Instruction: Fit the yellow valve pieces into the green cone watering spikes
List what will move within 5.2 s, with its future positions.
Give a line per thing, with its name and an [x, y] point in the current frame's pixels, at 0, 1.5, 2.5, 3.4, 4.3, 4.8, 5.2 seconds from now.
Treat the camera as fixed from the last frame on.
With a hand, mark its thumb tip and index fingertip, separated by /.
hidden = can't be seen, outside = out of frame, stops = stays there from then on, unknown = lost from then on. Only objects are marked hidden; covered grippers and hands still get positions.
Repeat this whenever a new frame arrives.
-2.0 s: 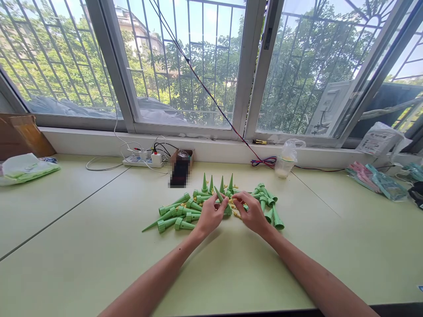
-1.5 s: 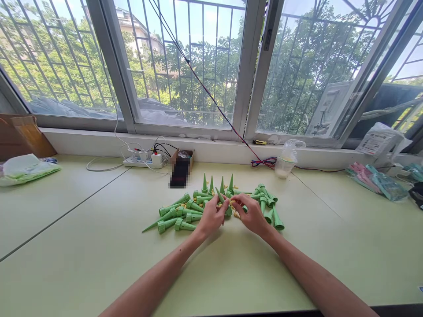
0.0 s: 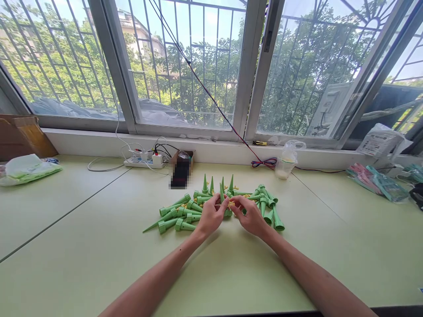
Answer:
right hand: [231, 207]/[228, 203] [231, 205]/[230, 210] [231, 207]/[230, 208] [230, 208]/[230, 208] [231, 206]/[234, 215] [231, 207]/[234, 214] [230, 208]/[230, 208]

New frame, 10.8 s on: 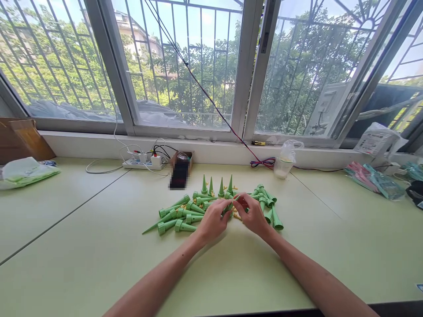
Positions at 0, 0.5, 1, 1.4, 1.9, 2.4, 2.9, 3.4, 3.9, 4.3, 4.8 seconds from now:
green cone watering spike: [229, 205] [233, 202] [244, 174] [237, 186] stops
yellow valve piece: [233, 203] [237, 204] [254, 178] [244, 187] [245, 188] hidden hidden hidden hidden [244, 187] [244, 187]
green cone watering spike: hidden hidden [238, 195] [238, 195] [238, 195] [238, 195] [237, 196] [237, 195] [242, 194] [227, 200] [228, 203]
left hand: [230, 211]/[237, 206] [232, 209]/[235, 200] [234, 213]/[238, 215] [235, 216]/[238, 220] [235, 217]/[239, 221] [235, 218]/[238, 223] [235, 218]/[239, 223] [235, 218]/[239, 224] [238, 212]/[234, 224] [228, 198]/[229, 217] [234, 203]/[235, 210]
right hand: [234, 202]/[234, 202] [242, 197]/[241, 199] [256, 169]/[255, 171] [242, 176]/[244, 181] [241, 177]/[242, 177] [235, 191]/[237, 194] [235, 193]/[238, 194] [237, 195]/[239, 199] [241, 189]/[240, 193] [233, 212]/[228, 206] [231, 215]/[229, 203]

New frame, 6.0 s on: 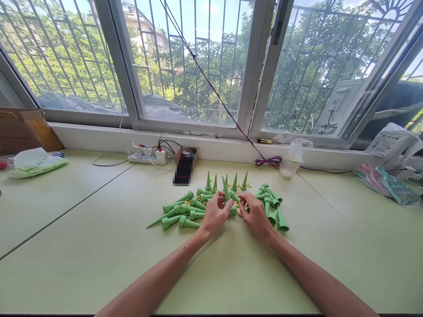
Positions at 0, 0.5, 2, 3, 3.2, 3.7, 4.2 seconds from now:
right hand: [242, 204]/[236, 198] [239, 205]/[234, 205] [240, 202]/[235, 205] [240, 202]/[235, 203] [241, 201]/[235, 202] [239, 203]/[235, 206] [238, 203]/[237, 210]

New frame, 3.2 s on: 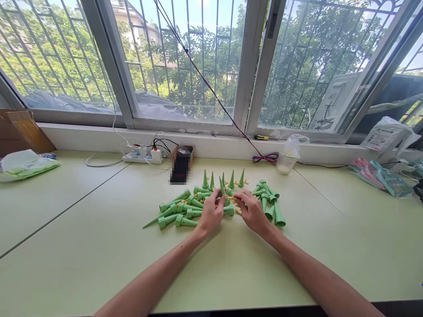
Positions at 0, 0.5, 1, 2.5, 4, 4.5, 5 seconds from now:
green cone watering spike: [222, 191] [226, 194] [227, 195] [225, 194] [225, 193] [227, 194] [230, 196]
left hand: [228, 195]/[229, 192] [231, 199]/[232, 198] [232, 201]/[233, 197] [232, 200]/[230, 201] [231, 198]/[232, 196] [231, 200]/[232, 198] [233, 203]/[235, 200]
right hand: [237, 199]/[231, 200] [236, 200]/[232, 203] [235, 200]/[235, 207] [234, 203]/[230, 206] [232, 206]/[231, 204] [232, 206]/[232, 208] [235, 202]/[239, 215]

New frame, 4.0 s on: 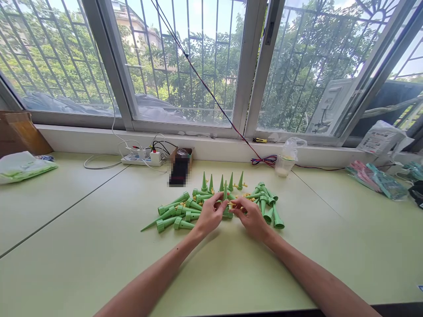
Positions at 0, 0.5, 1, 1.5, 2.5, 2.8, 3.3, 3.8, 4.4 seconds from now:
right hand: [232, 209]/[230, 206] [232, 208]/[231, 210] [235, 205]/[239, 217] [234, 204]/[231, 200] [231, 207]/[225, 200] [232, 205]/[228, 207] [233, 205]/[231, 211] [234, 205]/[238, 216] [233, 205]/[231, 209]

